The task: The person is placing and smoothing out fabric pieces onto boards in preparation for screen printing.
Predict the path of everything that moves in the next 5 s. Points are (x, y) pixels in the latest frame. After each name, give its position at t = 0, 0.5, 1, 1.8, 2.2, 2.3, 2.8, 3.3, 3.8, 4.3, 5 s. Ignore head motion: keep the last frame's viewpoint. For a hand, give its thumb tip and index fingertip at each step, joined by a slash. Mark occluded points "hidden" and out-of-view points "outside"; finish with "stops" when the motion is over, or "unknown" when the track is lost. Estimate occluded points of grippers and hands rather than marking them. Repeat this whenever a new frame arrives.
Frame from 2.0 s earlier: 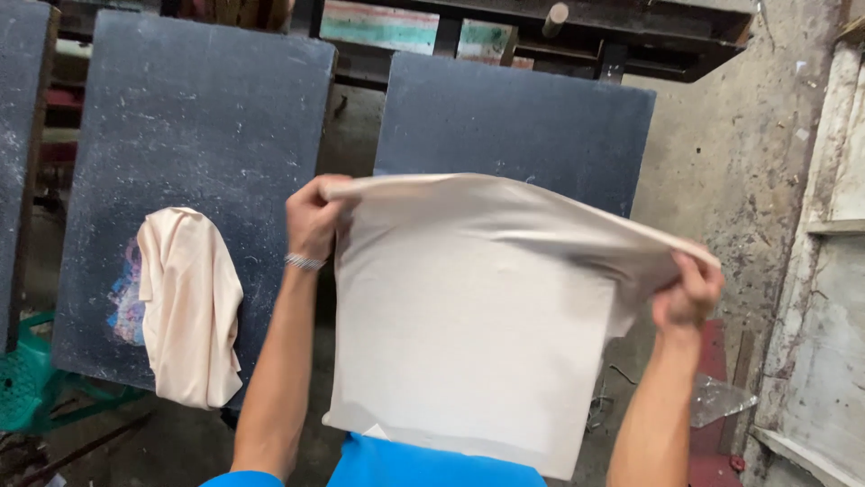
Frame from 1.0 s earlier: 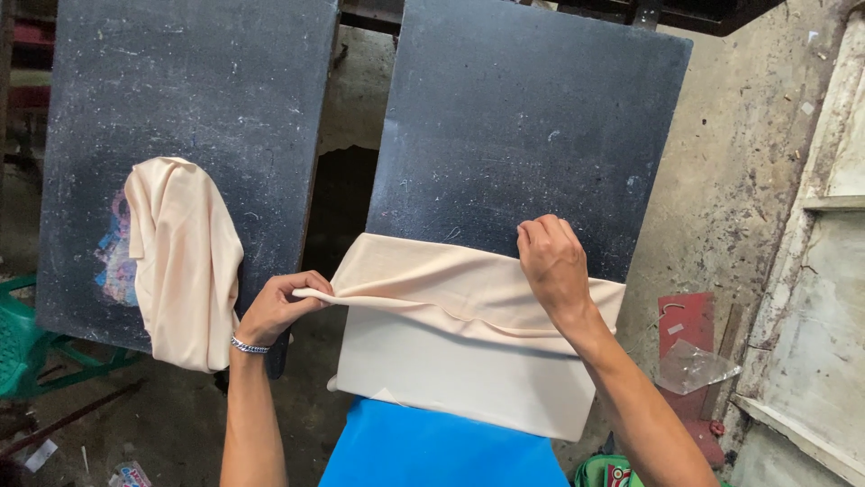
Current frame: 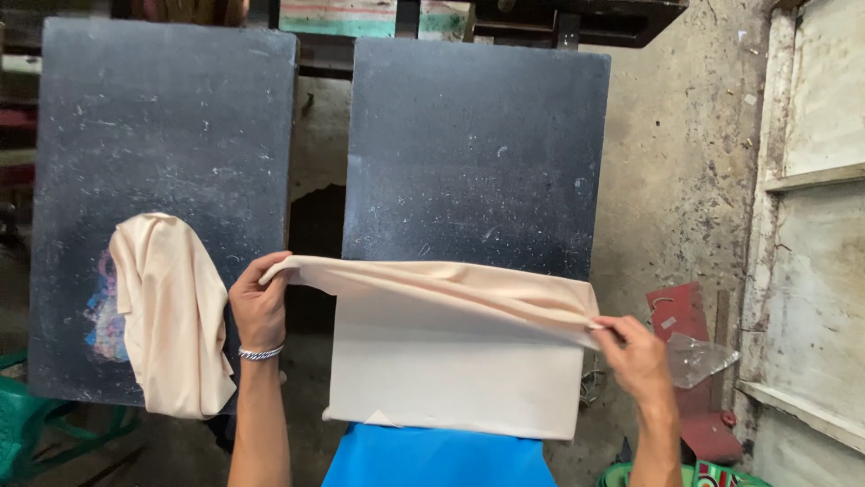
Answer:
cream fabric panel: (457, 345) (466, 292) (471, 293) (466, 291) (469, 292) (471, 293) (469, 283) (466, 294) (466, 294) (466, 294) (468, 281)
left hand: (290, 264)/(290, 255) (317, 132)/(316, 130) (338, 131)/(348, 134) (340, 185)/(374, 195) (354, 229)/(364, 238) (348, 248)/(366, 258) (333, 363)/(337, 380) outside/(302, 480) outside/(296, 476) (378, 455)/(379, 443) outside/(442, 461)
right hand: (593, 330)/(596, 316) (621, 159)/(629, 159) (611, 155)/(604, 162) (597, 202)/(564, 200) (602, 251)/(581, 251) (599, 263)/(581, 264) (580, 376)/(573, 388) (356, 390)/(396, 339) (457, 383)/(522, 348) (416, 309)/(456, 273) (508, 452)/(512, 450)

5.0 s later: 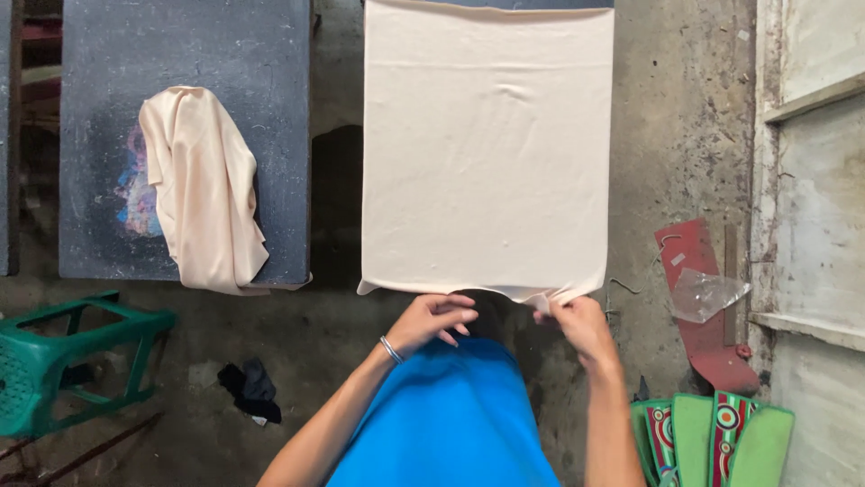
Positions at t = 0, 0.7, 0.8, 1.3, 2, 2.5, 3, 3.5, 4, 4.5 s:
cream fabric panel: (487, 152) (493, 127) (495, 129) (496, 120) (495, 126) stops
left hand: (473, 315)/(474, 301) (509, 248)/(510, 242) (510, 245)/(509, 241) (513, 264)/(508, 265) (516, 243)/(508, 243) (503, 303)/(495, 304) (317, 379)/(298, 365) (459, 268)/(457, 267) (459, 261)/(463, 261) (455, 267)/(460, 258)
right hand: (538, 295)/(542, 295) (569, 150)/(559, 155) (574, 157)/(563, 160) (583, 163)/(573, 164) (591, 178)/(581, 178) (593, 177)/(582, 179) (588, 179)/(578, 179) (587, 188)/(580, 181) (591, 190)/(582, 189) (597, 208)/(586, 205)

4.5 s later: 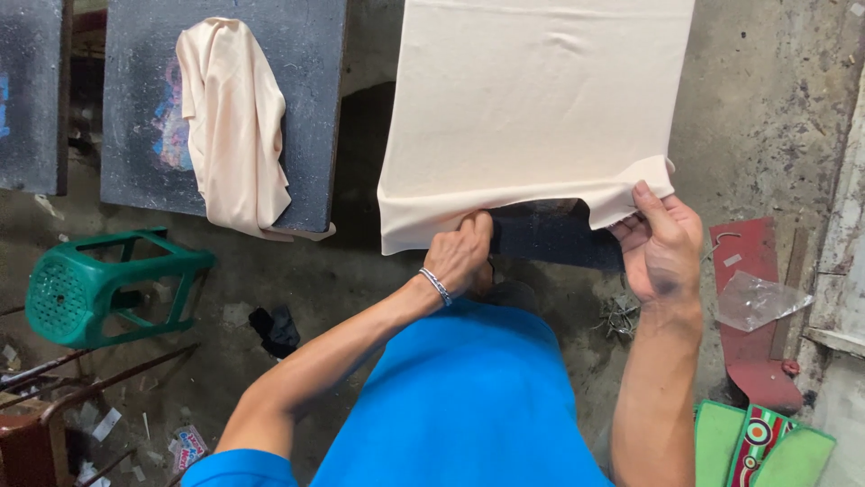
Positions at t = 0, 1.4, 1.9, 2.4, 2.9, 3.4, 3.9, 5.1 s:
cream fabric panel: (535, 89) (532, 117) (602, 96) stops
cream fabric panel: (234, 127) (234, 127) (234, 127) (234, 127) (234, 127) (234, 127) (231, 132) (108, 154)
left hand: (474, 236)/(480, 226) (384, 261)/(378, 266) (384, 254)/(379, 245) (352, 299)/(352, 301) (322, 324)/(317, 329) (292, 251)/(305, 259) (282, 235)/(282, 234) (46, 229)/(61, 228)
right hand: (639, 182)/(628, 178) (664, 271)/(677, 283) (645, 259)/(687, 262) (371, 226)/(401, 171) (534, 191)/(599, 162) (470, 95)/(452, 75) (393, 89)/(440, 38) (171, 238)/(188, 256)

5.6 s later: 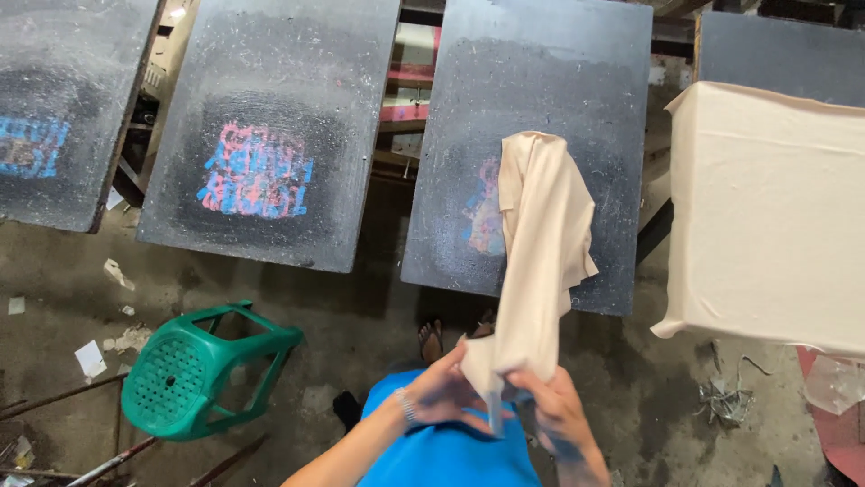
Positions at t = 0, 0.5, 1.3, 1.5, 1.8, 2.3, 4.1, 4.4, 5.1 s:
cream fabric panel: (541, 257) (708, 232) outside (562, 18) (540, 93) (532, 183) (499, 120) (497, 117) (537, 147)
left hand: (474, 332)/(506, 379) (413, 140)/(459, 124) outside (416, 31)/(374, 16) (407, 161)/(395, 148) (386, 258)/(373, 235) (432, 42)/(425, 41) (424, 37)/(422, 35) (423, 31)/(420, 28)
right hand: (504, 378)/(505, 367) (769, 281)/(831, 221) outside (693, 106)/(679, 101) (653, 205)/(648, 202) (660, 307)/(659, 305) unknown

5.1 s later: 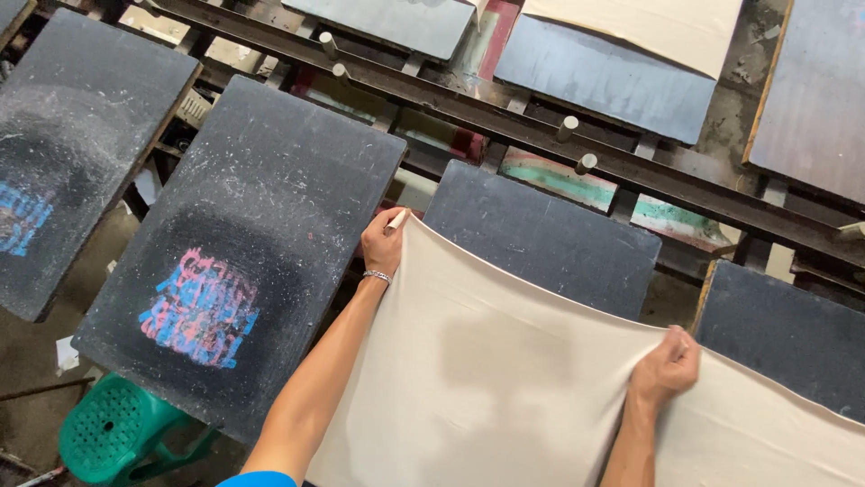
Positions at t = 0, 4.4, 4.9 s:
cream fabric panel: (487, 386) outside hidden
left hand: (407, 215)/(405, 210) outside outside

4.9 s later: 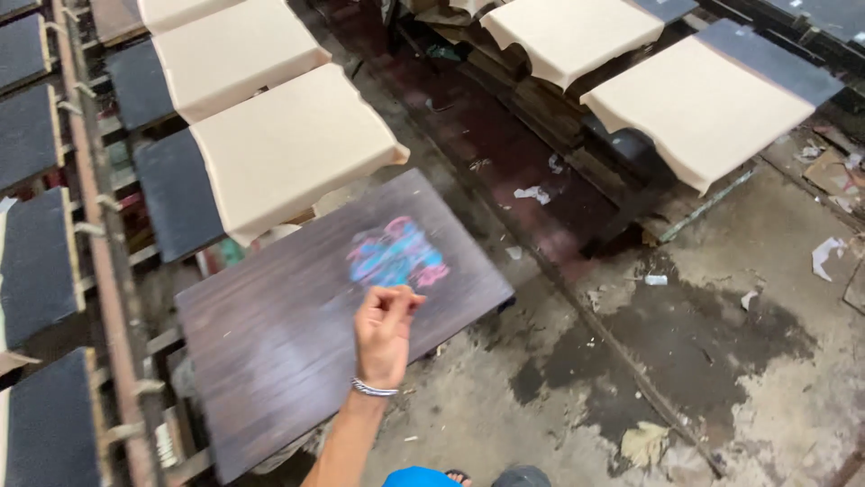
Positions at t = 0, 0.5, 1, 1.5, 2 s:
left hand: (403, 294)/(398, 300) (543, 119)/(549, 122) outside outside unknown

